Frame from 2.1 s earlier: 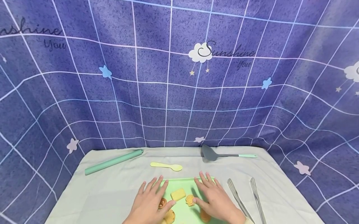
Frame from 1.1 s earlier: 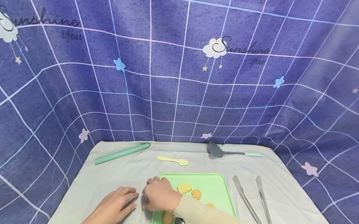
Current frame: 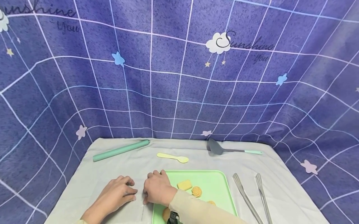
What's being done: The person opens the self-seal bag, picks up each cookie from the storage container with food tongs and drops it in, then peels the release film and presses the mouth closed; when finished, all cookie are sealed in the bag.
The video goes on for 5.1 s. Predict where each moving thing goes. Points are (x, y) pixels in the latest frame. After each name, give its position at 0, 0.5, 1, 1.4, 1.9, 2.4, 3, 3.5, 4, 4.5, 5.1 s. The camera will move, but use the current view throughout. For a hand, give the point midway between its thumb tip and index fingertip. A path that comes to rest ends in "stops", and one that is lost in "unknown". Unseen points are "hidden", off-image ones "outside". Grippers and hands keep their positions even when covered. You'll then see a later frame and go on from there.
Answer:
clear self-seal bag: (126, 199) (125, 199) (128, 198) (131, 198) (137, 194) stops
metal food tongs: (254, 198) (254, 198) (254, 198) (254, 198) (252, 198) (250, 185) (240, 180) (225, 188) (226, 180) (227, 187) (223, 190)
left hand: (133, 195) (131, 193) (131, 188) (133, 189) (137, 184) stops
right hand: (140, 199) (139, 199) (146, 189) (224, 170) (247, 187) (245, 183) (233, 182) (220, 190) (221, 182) (224, 190) (219, 191)

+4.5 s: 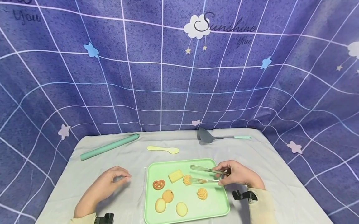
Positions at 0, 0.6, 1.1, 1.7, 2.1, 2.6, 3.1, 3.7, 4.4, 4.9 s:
metal food tongs: (215, 176) (211, 178) (211, 178) (206, 175) (208, 177) (206, 178) (206, 178) (164, 186) (158, 186) (148, 186)
orange swirl cookie: (187, 180) (187, 180) (188, 178) (181, 178) (182, 178) (182, 177) (181, 178) (140, 187) (135, 188) (131, 190)
right hand: (213, 178) (208, 180) (209, 179) (203, 177) (204, 178) (203, 179) (202, 180) (165, 189) (155, 187) (145, 187)

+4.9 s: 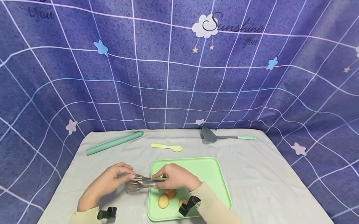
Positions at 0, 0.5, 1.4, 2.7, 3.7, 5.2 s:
metal food tongs: (153, 182) (178, 178) (226, 174) (225, 172) (223, 174) (217, 172)
orange swirl cookie: (205, 191) (205, 191) (204, 183) (200, 174) (200, 172) (195, 171)
right hand: (150, 183) (176, 177) (223, 175) (223, 174) (221, 175) (215, 174)

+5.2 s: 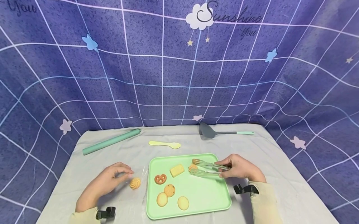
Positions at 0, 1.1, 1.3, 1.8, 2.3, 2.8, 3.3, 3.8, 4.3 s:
metal food tongs: (216, 169) (214, 169) (210, 169) (186, 176) (165, 177) (156, 178) (154, 178) (172, 178) (200, 169)
orange swirl cookie: (193, 169) (191, 167) (187, 169) (163, 180) (141, 181) (135, 182) (133, 182) (137, 182) (137, 182)
right hand: (213, 171) (212, 170) (207, 171) (185, 176) (164, 177) (155, 178) (151, 179) (171, 178) (197, 170)

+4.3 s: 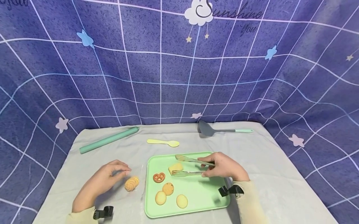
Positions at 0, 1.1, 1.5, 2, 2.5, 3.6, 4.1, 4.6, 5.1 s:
metal food tongs: (199, 168) (202, 170) (202, 170) (202, 170) (200, 169) (198, 169) (179, 174) (163, 175) (161, 176)
yellow rectangular biscuit: (176, 169) (176, 169) (176, 169) (176, 169) (176, 169) (173, 169) (154, 176) (138, 179) (135, 181)
right hand: (195, 168) (199, 171) (199, 172) (199, 172) (199, 171) (197, 172) (181, 177) (164, 176) (162, 178)

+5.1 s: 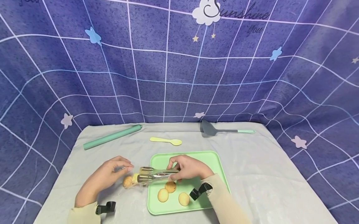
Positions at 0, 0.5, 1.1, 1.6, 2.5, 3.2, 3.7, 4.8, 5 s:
metal food tongs: (164, 174) (162, 174) (150, 173) (147, 172) (180, 169) (185, 170) (195, 165) (188, 168) (188, 167)
yellow rectangular biscuit: (139, 178) (135, 178) (128, 178) (125, 177) (131, 177) stops
brown pretzel cookie: (162, 175) (162, 175) (162, 175) (162, 175) (162, 175) (162, 175) (165, 170) (166, 166) (167, 166)
right hand: (165, 175) (162, 176) (158, 176) (154, 174) (181, 171) (186, 171) (194, 166) (188, 169) (188, 169)

